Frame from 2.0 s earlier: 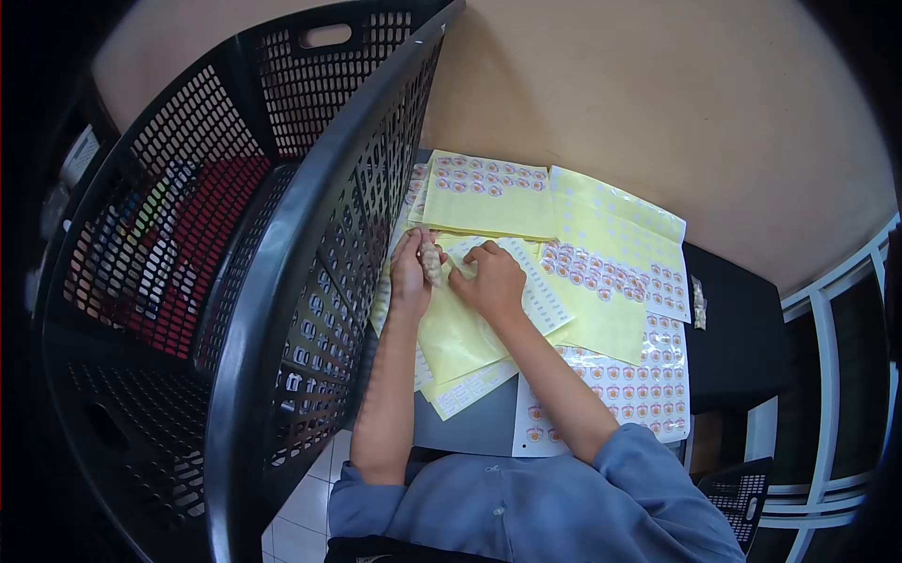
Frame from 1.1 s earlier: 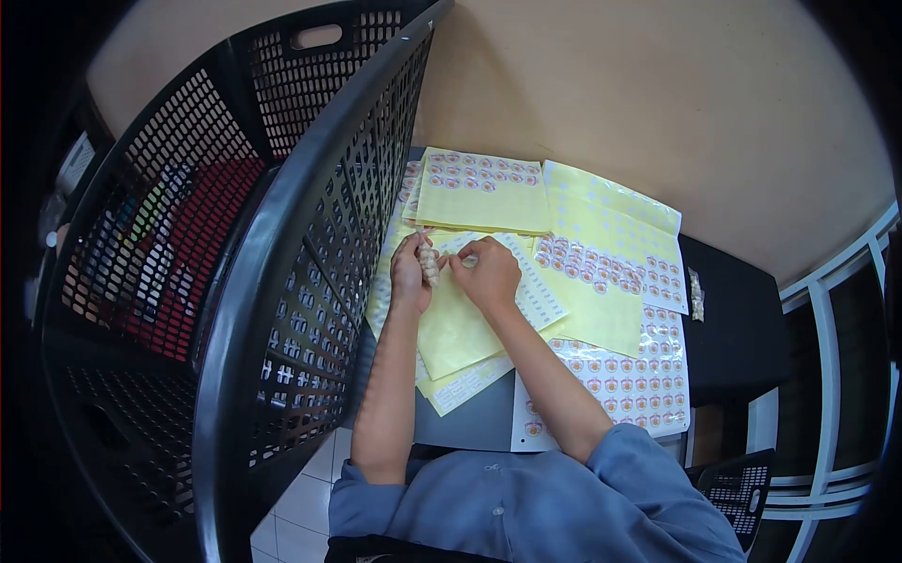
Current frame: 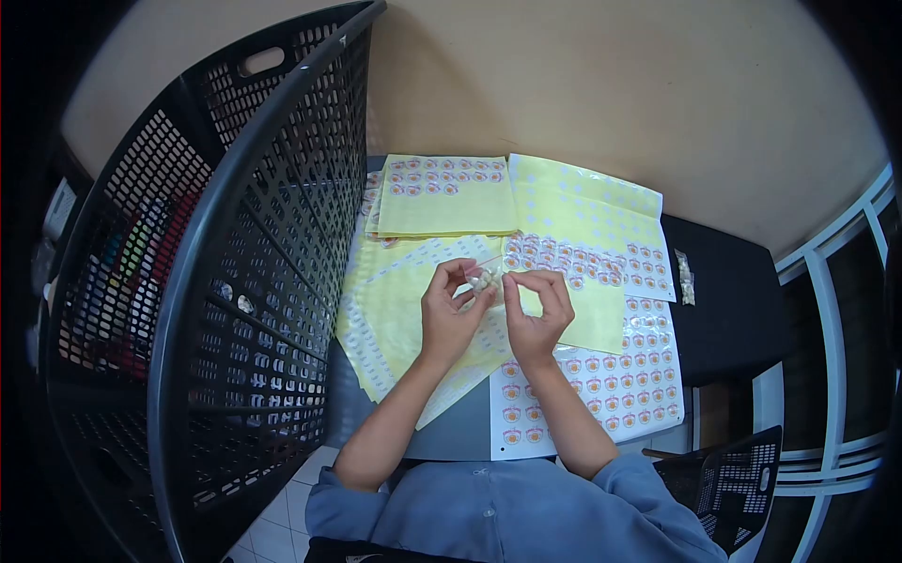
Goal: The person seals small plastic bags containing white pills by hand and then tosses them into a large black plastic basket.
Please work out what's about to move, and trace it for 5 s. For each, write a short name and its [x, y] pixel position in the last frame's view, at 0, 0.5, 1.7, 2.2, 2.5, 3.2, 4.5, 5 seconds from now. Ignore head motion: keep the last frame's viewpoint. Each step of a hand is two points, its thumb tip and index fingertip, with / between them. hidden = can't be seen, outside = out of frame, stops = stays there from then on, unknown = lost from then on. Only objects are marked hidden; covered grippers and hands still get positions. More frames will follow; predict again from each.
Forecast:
small clear bag of white pills: [483, 279] [488, 286] [488, 305] [704, 307] [698, 325] [690, 312] stops
small clear bag of white pills: hidden hidden hidden hidden hidden hidden [236, 306] [210, 283]
left hand: [491, 290]/[473, 264] [495, 292]/[481, 272] [482, 285]/[466, 258] [460, 270]/[443, 235] [458, 278]/[444, 239] [435, 441]/[408, 426] [265, 502]/[253, 496] [265, 486]/[253, 477]
right hand: [505, 281]/[513, 277] [498, 286]/[502, 281] [497, 280]/[523, 247] [719, 305]/[728, 302] [706, 319]/[711, 311] [703, 284]/[715, 275] [206, 310]/[224, 262] [199, 281]/[197, 266]

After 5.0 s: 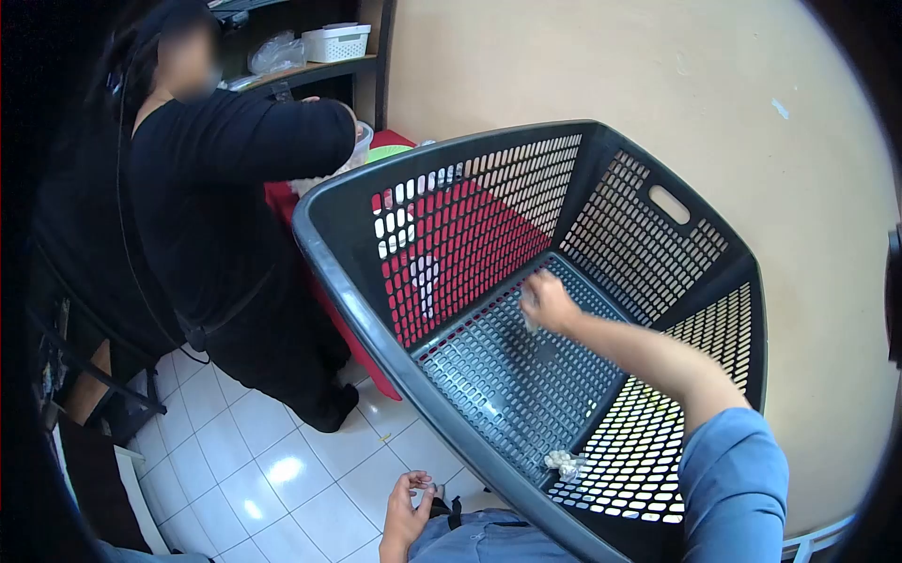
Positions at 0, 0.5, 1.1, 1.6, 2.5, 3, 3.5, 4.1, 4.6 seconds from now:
small clear bag of white pills: [531, 315] [864, 297] [683, 512] [692, 478] stops
left hand: [435, 493]/[424, 478] [499, 543]/[503, 530] [661, 519]/[662, 501] [692, 474]/[690, 463] [688, 465]/[688, 442] [689, 470]/[689, 465] stops

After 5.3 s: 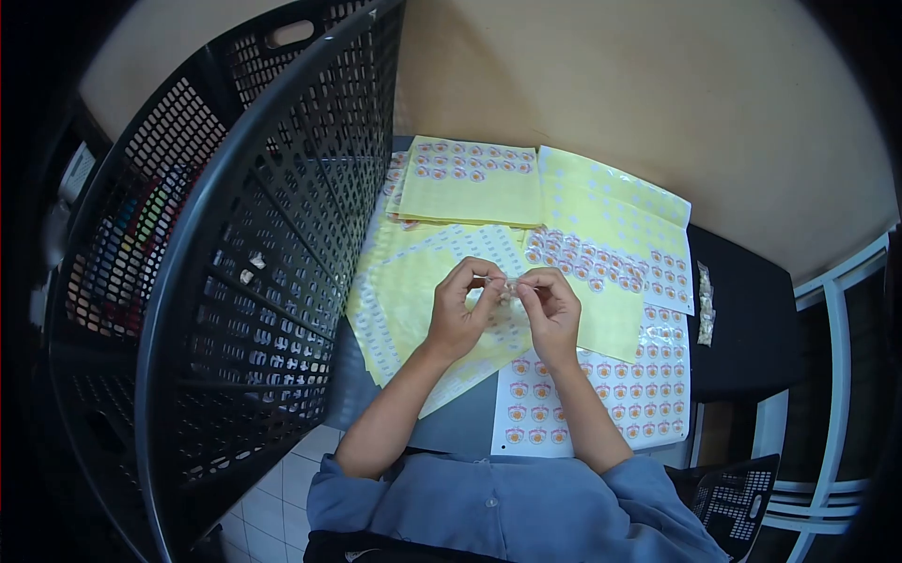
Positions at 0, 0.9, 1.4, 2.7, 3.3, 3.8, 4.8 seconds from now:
small clear bag of white pills: [509, 297] [511, 300] [504, 291] [401, 264] [412, 264] [495, 279] [503, 278]
yellow sheet of small white labels: [447, 291] [447, 291] [447, 291] [466, 302] [458, 294] stops
left hand: [500, 282]/[498, 278] [504, 289]/[503, 286] [490, 278]/[492, 278] [387, 233]/[398, 237] [393, 235]/[401, 238] [504, 287]/[492, 269] [505, 287]/[498, 274]
right hand: [520, 289]/[522, 284] [519, 289]/[522, 287] [525, 285]/[528, 285] [433, 260]/[441, 247] [467, 230]/[471, 228] [530, 273]/[536, 269] [511, 274]/[528, 248]

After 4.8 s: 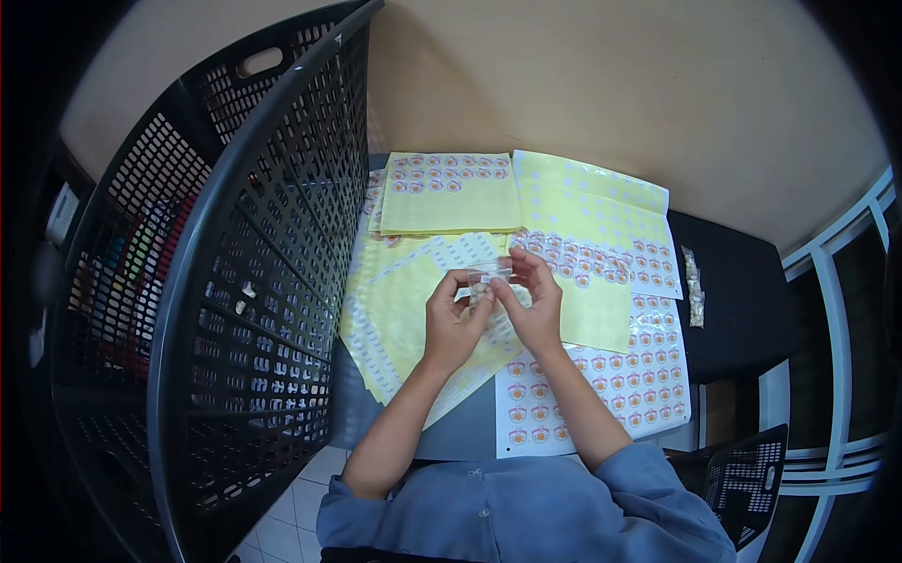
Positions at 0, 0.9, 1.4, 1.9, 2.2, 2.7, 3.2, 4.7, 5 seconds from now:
small clear bag of white pills: [489, 284] [615, 265] [697, 337] stops
small clear bag of white pills: hidden hidden hidden hidden hidden [309, 400] [309, 400] [550, 364] [556, 299]
left hand: [491, 293]/[483, 281] [468, 282]/[465, 255] [505, 290]/[506, 268] [486, 350]/[478, 331] [486, 399]/[481, 383] [376, 502]/[355, 489] [258, 515]/[245, 507] [525, 373]/[508, 315] [546, 312]/[546, 287]
right hand: [496, 280]/[510, 252] [638, 258]/[652, 241] [709, 328]/[712, 320] [708, 323]/[715, 317] [722, 313]/[736, 303] [534, 100]/outside [263, 401]/[276, 343] [572, 373]/[540, 344] [569, 303]/[576, 264]

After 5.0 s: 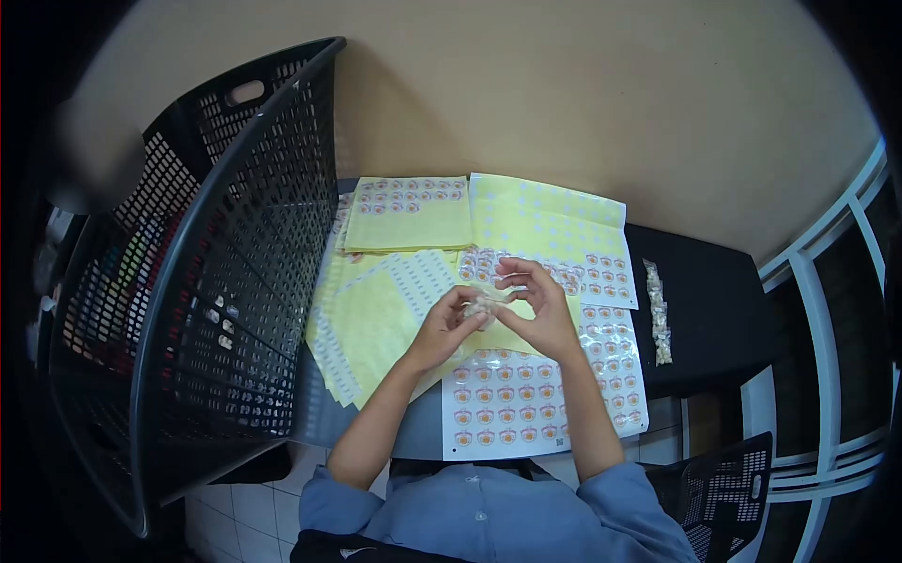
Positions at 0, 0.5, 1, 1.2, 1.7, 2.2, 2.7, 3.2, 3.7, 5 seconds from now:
small clear bag of white pills: [483, 303] [469, 308] [466, 323] [472, 320] [475, 320] [475, 313] [474, 320] [444, 304] [361, 282] [345, 284]
left hand: [483, 318]/[483, 295] [463, 309]/[459, 297] [462, 307]/[459, 298] [466, 312]/[464, 308] [466, 312]/[466, 309] [461, 306]/[460, 304] [465, 312]/[464, 310] [419, 281]/[425, 284] [343, 267]/[354, 263] [325, 260]/[345, 266]
right hand: [496, 306]/[501, 271] [480, 299]/[479, 297] [473, 307]/[473, 303] [478, 310]/[480, 306] [480, 311]/[481, 306] [491, 305]/[492, 302] [480, 309]/[483, 306] [474, 314]/[478, 301] [432, 325]/[438, 300] [391, 273]/[398, 251]

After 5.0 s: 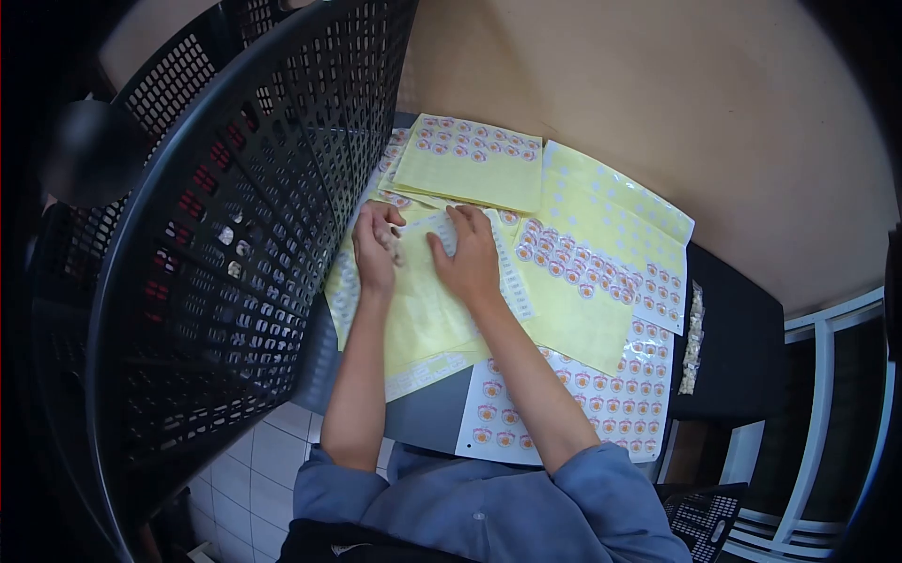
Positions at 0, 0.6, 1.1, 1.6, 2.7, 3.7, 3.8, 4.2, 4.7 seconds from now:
small clear bag of white pills: [388, 239] [403, 226] [415, 217] [418, 220] [488, 242] [521, 315] [530, 337] [546, 374] [636, 388]
left hand: [367, 204]/[391, 215] [427, 248]/[419, 229] [425, 228]/[416, 223] [421, 229]/[412, 224] [495, 255]/[504, 220] [526, 299]/[536, 304] [530, 310]/[537, 323] [544, 353]/[547, 356] [638, 401]/[651, 369]
right hand: [442, 233]/[456, 209] [481, 230]/[475, 206] [440, 235]/[446, 224] [442, 226]/[446, 224] [502, 240]/[511, 238] [537, 306]/[558, 281] [543, 326]/[560, 301] [559, 365]/[567, 338] [652, 387]/[653, 378]

